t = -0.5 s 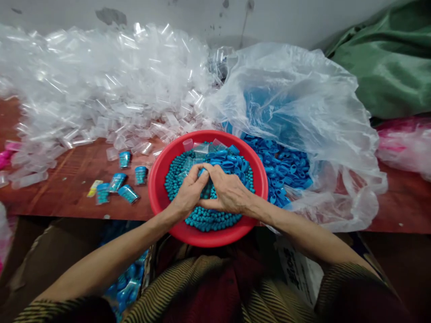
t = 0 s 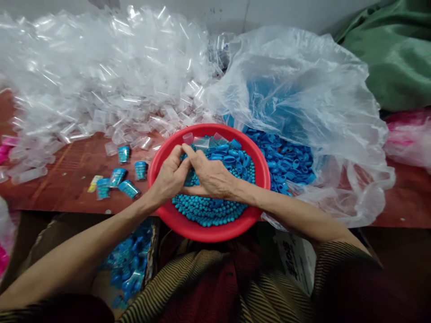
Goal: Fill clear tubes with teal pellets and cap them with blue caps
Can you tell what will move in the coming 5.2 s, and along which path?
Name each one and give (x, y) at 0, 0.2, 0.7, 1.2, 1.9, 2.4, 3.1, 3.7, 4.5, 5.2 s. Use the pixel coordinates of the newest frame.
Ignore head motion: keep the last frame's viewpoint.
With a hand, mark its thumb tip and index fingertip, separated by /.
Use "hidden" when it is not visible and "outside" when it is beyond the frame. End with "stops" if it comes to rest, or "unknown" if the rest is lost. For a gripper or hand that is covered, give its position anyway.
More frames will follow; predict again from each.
clear pellet tube with blue cap: (185, 163) (151, 173) (127, 172) stops
clear pellet tube with blue cap: hidden hidden hidden hidden hidden (213, 173) (220, 176) (214, 177) (208, 178) (201, 178)
left hand: (196, 157)/(194, 156) (155, 162)/(155, 160) (170, 172)/(163, 178) (201, 169)/(194, 171) unknown
right hand: (180, 188)/(181, 146) (198, 186)/(195, 156) (211, 176)/(209, 178) (204, 182)/(206, 186) (230, 177)/(227, 179) (228, 165)/(223, 162) (226, 169)/(220, 167) (221, 172)/(218, 171) (215, 176)/(210, 179) (211, 180)/(215, 167)

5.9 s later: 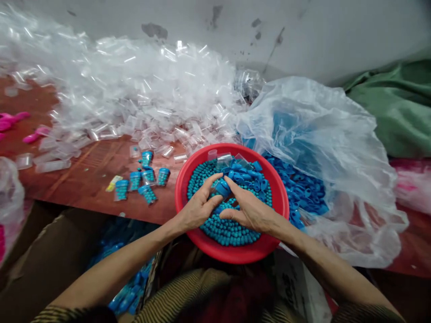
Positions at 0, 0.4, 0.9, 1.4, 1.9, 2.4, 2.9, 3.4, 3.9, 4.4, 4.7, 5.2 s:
clear pellet tube with blue cap: (148, 177) (148, 177) (148, 177) (148, 177) (148, 177) (148, 177) (152, 174) (149, 173) (142, 172) (142, 175) (136, 179) (136, 180)
clear pellet tube with blue cap: (221, 190) (213, 189) (208, 187) (150, 188) (108, 185) (100, 187) stops
clear pellet tube with blue cap: (146, 159) (146, 159) (146, 159) (146, 159) (145, 167) hidden hidden hidden hidden hidden hidden hidden
left hand: (224, 198)/(224, 175) (218, 196)/(219, 177) (215, 189)/(214, 181) (150, 188)/(148, 177) (106, 185)/(98, 176) (153, 179)/(147, 180) (156, 177)/(150, 173) (152, 176)/(150, 168) (147, 173)/(147, 165) (145, 178)/(145, 172) (138, 183)/(138, 177) (138, 183)/(139, 176)
right hand: (217, 213)/(216, 180) (208, 207)/(214, 174) (204, 204)/(209, 174) (166, 193)/(157, 174) (137, 163)/(136, 165) (138, 164)/(140, 166) (149, 166)/(150, 165) (149, 161)/(150, 163) (140, 160)/(142, 161) unknown

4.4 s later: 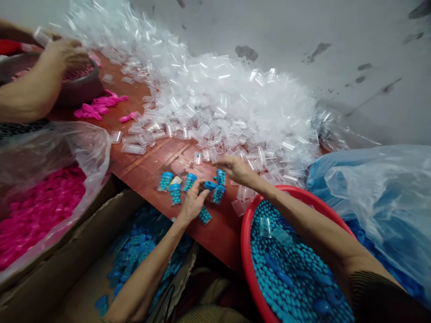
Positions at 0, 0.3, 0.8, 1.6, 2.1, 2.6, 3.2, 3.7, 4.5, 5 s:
clear pellet tube with blue cap: (207, 187) (200, 188) (197, 188) (198, 192) (197, 189) (197, 189) (200, 187) (281, 212) (331, 260) (335, 271)
left hand: (208, 190)/(208, 183) (200, 192)/(200, 185) (199, 192)/(199, 184) (199, 193)/(201, 187) (199, 192)/(199, 186) (199, 191)/(199, 185) (202, 189)/(200, 182) (273, 218)/(269, 207) (311, 260)/(304, 245) (316, 272)/(306, 257)

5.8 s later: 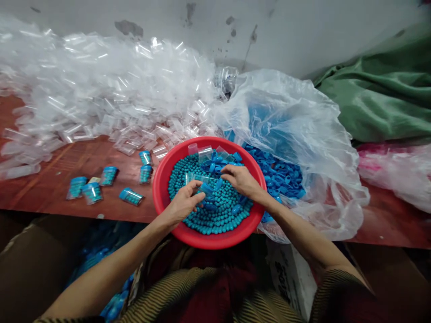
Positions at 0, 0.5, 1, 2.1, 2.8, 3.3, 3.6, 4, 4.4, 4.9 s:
clear pellet tube with blue cap: (204, 188) (206, 189) (206, 186) (201, 185) (130, 169) stops
left hand: (207, 195)/(206, 187) (212, 192)/(208, 187) (210, 189)/(207, 178) (203, 185)/(199, 175) (155, 169)/(157, 161) (202, 179)/(199, 177) (205, 182)/(201, 172) (199, 190)/(199, 183) (175, 184)/(171, 184) (178, 195)/(177, 194)
right hand: (220, 179)/(217, 180) (210, 179)/(201, 174) (204, 200)/(210, 168) (199, 209)/(204, 166) (208, 183)/(206, 179) (208, 179)/(209, 175) (208, 177)/(207, 179) (204, 183)/(205, 185) (212, 184)/(214, 186) (202, 189)/(202, 187)

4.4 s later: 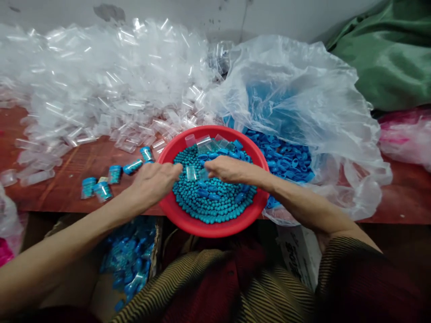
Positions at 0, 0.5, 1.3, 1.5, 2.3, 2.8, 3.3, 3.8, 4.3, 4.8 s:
clear pellet tube with blue cap: hidden hidden (212, 180) (210, 177) (212, 176) (209, 179) (211, 181) (207, 175) (208, 181) (154, 171)
left hand: (174, 178)/(171, 179) (179, 188)/(179, 188) (214, 184)/(214, 184) (213, 181)/(213, 182) (219, 180)/(215, 182) (215, 182)/(212, 169) (214, 183)/(212, 176) (212, 177)/(207, 168) (214, 180)/(210, 174) (160, 172)/(159, 163)
right hand: (212, 175)/(215, 177) (203, 181)/(204, 178) (230, 169)/(232, 169) (229, 172)/(229, 173) (219, 174)/(214, 174) (218, 178)/(210, 176) (221, 184)/(212, 175) (204, 189)/(202, 164) (198, 201)/(202, 170) (205, 185)/(204, 159)

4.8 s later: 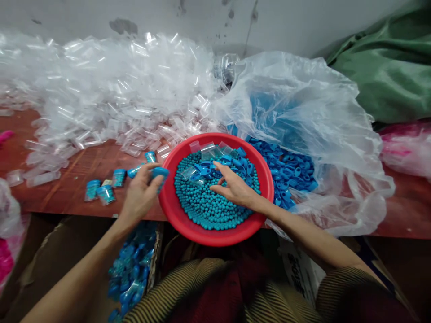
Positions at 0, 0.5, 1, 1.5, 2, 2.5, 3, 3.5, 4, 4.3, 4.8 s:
clear pellet tube with blue cap: (160, 176) (134, 211) stops
clear pellet tube with blue cap: (189, 172) (191, 173) (202, 178) (213, 183) (223, 188) (220, 190) (218, 184) (215, 186) (210, 189) stops
left hand: (165, 176)/(165, 167) (189, 183)/(190, 185) (201, 180)/(204, 181) (208, 205)/(210, 199) (229, 197)/(227, 190) (224, 199)/(219, 191) (225, 185)/(220, 179) (224, 190)/(219, 186) (215, 192)/(212, 187) (220, 195)/(217, 190) (217, 195)/(217, 180)
right hand: (209, 191)/(209, 165) (204, 187)/(204, 187) (231, 180)/(226, 176) (248, 183)/(245, 183) (237, 191)/(235, 183) (231, 196)/(231, 191) (227, 177)/(225, 174) (224, 175)/(226, 173) (224, 187)/(221, 186) (222, 191)/(216, 194) (217, 189)/(221, 199)

